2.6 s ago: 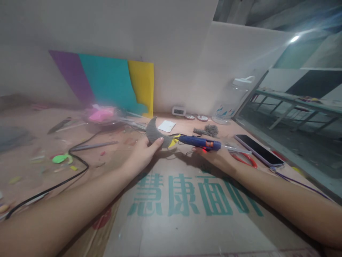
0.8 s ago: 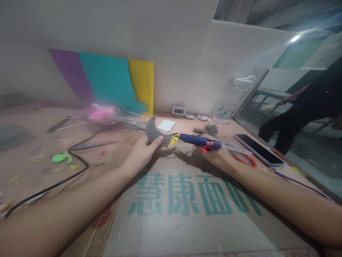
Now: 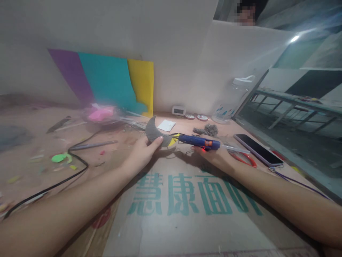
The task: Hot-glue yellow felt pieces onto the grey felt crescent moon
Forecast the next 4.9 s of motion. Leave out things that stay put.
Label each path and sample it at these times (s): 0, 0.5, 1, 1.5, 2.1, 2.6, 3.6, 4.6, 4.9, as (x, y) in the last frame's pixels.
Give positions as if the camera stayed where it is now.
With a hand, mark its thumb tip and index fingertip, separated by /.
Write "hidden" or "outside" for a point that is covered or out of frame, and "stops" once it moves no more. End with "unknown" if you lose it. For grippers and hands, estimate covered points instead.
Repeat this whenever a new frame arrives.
blue hot glue gun: (200, 142) (200, 142) (199, 141) (211, 121) (190, 121) (179, 118) stops
left hand: (163, 137)/(163, 140) (163, 137)/(163, 140) (164, 138)/(163, 142) (165, 139)/(165, 143) (166, 140)/(166, 143) (166, 140)/(165, 145) (162, 133)/(158, 143) (161, 132)/(159, 143) (159, 131)/(158, 140)
right hand: (192, 147)/(197, 147) (191, 147)/(194, 145) (192, 144)/(194, 144) (205, 125)/(201, 129) (188, 127)/(192, 128) (179, 121)/(180, 123) (164, 159)/(162, 160) (175, 131)/(173, 126) (169, 143)/(173, 135)

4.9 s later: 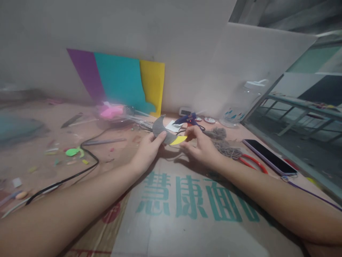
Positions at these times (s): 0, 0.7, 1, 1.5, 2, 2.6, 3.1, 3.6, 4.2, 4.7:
grey crescent moon with yellow tip: (161, 131) (175, 138) (176, 141) (176, 142) (178, 145) (179, 147) (180, 142) (179, 148) (180, 144) (181, 140)
left hand: (169, 132)/(167, 140) (172, 137)/(172, 138) (173, 139)/(175, 140) (174, 140)/(175, 140) (175, 142)/(177, 143) (176, 145)/(178, 144) (172, 143)/(175, 145) (172, 141)/(175, 142) (170, 144)/(175, 143) (169, 141)/(173, 129)
right hand: (178, 144)/(182, 136) (187, 131)/(184, 135) (185, 140)/(187, 142) (184, 142)/(182, 134) (186, 141)/(184, 140) (184, 139)/(186, 143) (187, 131)/(183, 145) (184, 135)/(187, 144) (192, 122)/(188, 150) (185, 142)/(192, 146)

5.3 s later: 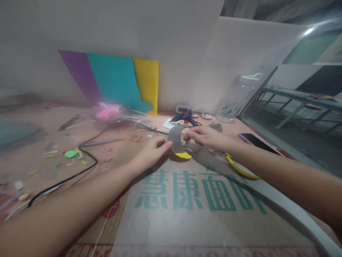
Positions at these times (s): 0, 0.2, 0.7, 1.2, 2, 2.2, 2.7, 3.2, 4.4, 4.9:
left hand: (173, 142)/(167, 151) (172, 140)/(168, 150) (173, 143)/(168, 145) (173, 144)/(168, 146) (175, 146)/(170, 149) (177, 148)/(173, 150) (178, 157)/(181, 143) (177, 153)/(179, 143) (177, 153)/(177, 145) (175, 150)/(180, 141)
right hand: (184, 132)/(185, 142) (186, 141)/(183, 145) (185, 147)/(182, 145) (185, 148)/(183, 147) (186, 148)/(183, 149) (184, 151)/(184, 155) (184, 149)/(187, 154) (186, 150)/(185, 152) stops

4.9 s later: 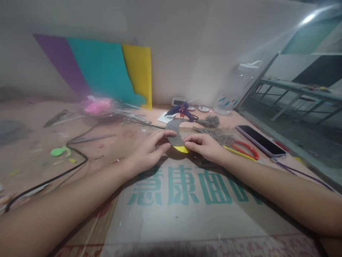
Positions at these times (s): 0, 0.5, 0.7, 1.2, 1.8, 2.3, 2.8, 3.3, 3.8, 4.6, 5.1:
left hand: (170, 145)/(175, 135) (168, 149)/(175, 138) (169, 149)/(175, 139) (171, 148)/(177, 141) (171, 147)/(178, 141) (173, 142)/(170, 128) (173, 144)/(167, 150) (165, 136)/(165, 145) (169, 143)/(168, 148) (167, 143)/(167, 147) (165, 133)/(167, 138)

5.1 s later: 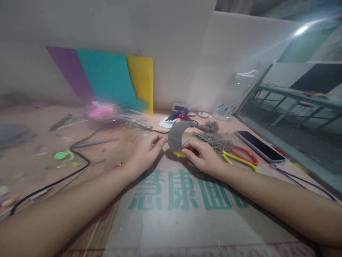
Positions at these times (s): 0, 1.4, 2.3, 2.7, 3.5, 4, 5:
grey crescent moon with yellow tip: (175, 136) (172, 138) (169, 135) (165, 132) (165, 135) (170, 144) (169, 140)
left hand: (165, 138)/(167, 143) (169, 142)/(163, 150) (168, 142)/(168, 144) (167, 140)/(167, 141) (168, 139)/(167, 142) (174, 149)/(170, 152) (169, 143)/(164, 150)
right hand: (183, 150)/(183, 153) (184, 146)/(182, 151) (185, 145)/(183, 142) (184, 149)/(186, 148) (183, 151)/(181, 147) (194, 134)/(196, 133) (206, 121)/(220, 127)

